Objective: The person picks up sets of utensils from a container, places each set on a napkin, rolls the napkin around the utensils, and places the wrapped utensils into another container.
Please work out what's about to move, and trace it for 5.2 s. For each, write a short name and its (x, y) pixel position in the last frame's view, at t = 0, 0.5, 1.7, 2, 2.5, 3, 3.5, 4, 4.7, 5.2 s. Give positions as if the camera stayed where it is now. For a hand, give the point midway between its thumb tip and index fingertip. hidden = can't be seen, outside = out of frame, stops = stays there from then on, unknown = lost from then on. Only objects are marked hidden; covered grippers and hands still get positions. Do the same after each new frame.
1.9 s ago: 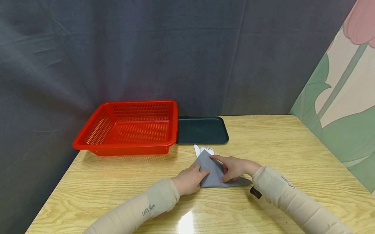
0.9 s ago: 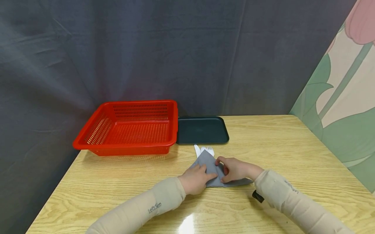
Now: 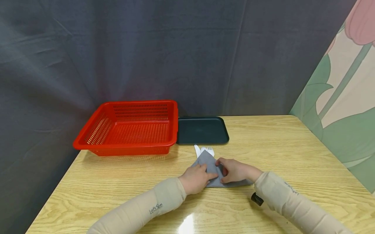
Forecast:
left hand: (218, 180) (218, 180) (218, 180) (219, 180) (217, 178) (216, 177) (215, 177) (215, 177) (212, 177) (209, 177)
right hand: (222, 174) (227, 175) (227, 175) (224, 175) (221, 174) (221, 174) (219, 174) (220, 173) (218, 173) (216, 179)

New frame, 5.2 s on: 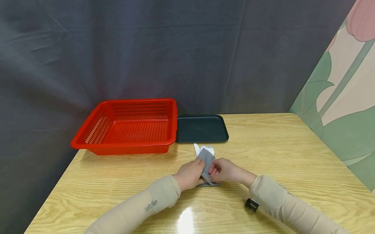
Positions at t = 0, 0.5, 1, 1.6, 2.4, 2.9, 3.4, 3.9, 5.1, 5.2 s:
gray cloth napkin: (207, 166) (203, 168) (202, 168) (202, 168) (204, 168) (203, 169) (204, 169) (203, 170) (198, 170) (197, 170)
left hand: (208, 176) (200, 185) (198, 182) (198, 184) (204, 179) (203, 177) (202, 177) (201, 177) (198, 176) (196, 176)
right hand: (215, 178) (213, 178) (212, 178) (212, 179) (211, 178) (209, 176) (206, 174) (205, 173) (200, 173) (200, 173)

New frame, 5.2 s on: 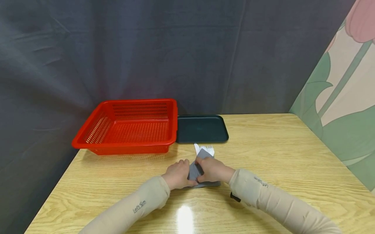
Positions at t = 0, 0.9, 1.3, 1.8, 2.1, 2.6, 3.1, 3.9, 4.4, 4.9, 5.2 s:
gray cloth napkin: (197, 170) (195, 172) (198, 171) (199, 170) (199, 170) (200, 170) (202, 169) (203, 165) (203, 163) stops
left hand: (196, 176) (186, 177) (194, 177) (198, 177) (197, 177) (202, 175) (205, 174) (209, 174) stops
right hand: (200, 172) (200, 172) (200, 173) (200, 173) (201, 173) (202, 172) (205, 173) (209, 175) (210, 176) (213, 176) (213, 179)

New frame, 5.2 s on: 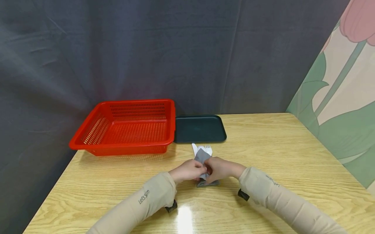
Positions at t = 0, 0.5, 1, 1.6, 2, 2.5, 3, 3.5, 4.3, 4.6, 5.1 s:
left hand: (208, 173) (209, 174) (207, 177) (208, 180) stops
right hand: (211, 179) (210, 181) (211, 178) (218, 178) (220, 177) (220, 176) (221, 178) (221, 178) stops

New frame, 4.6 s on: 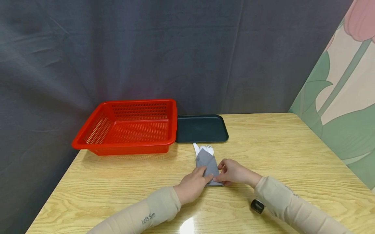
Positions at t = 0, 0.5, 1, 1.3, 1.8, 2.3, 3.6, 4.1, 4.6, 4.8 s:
gray cloth napkin: (209, 167) (209, 167) (209, 167) (209, 166) (209, 166) (209, 167) (200, 143) (206, 149) (208, 152) (208, 152)
white plastic utensil set: (203, 148) (203, 147) (203, 147) (203, 146) (202, 145) (200, 145) (197, 124) (206, 124) (209, 126) (209, 126)
left hand: (213, 180) (212, 179) (213, 179) (214, 179) (213, 179) (213, 180) (206, 153) (206, 156) (207, 159) (209, 159)
right hand: (220, 176) (220, 177) (219, 177) (219, 179) (217, 178) (218, 178) (209, 160) (217, 149) (215, 153) (215, 154)

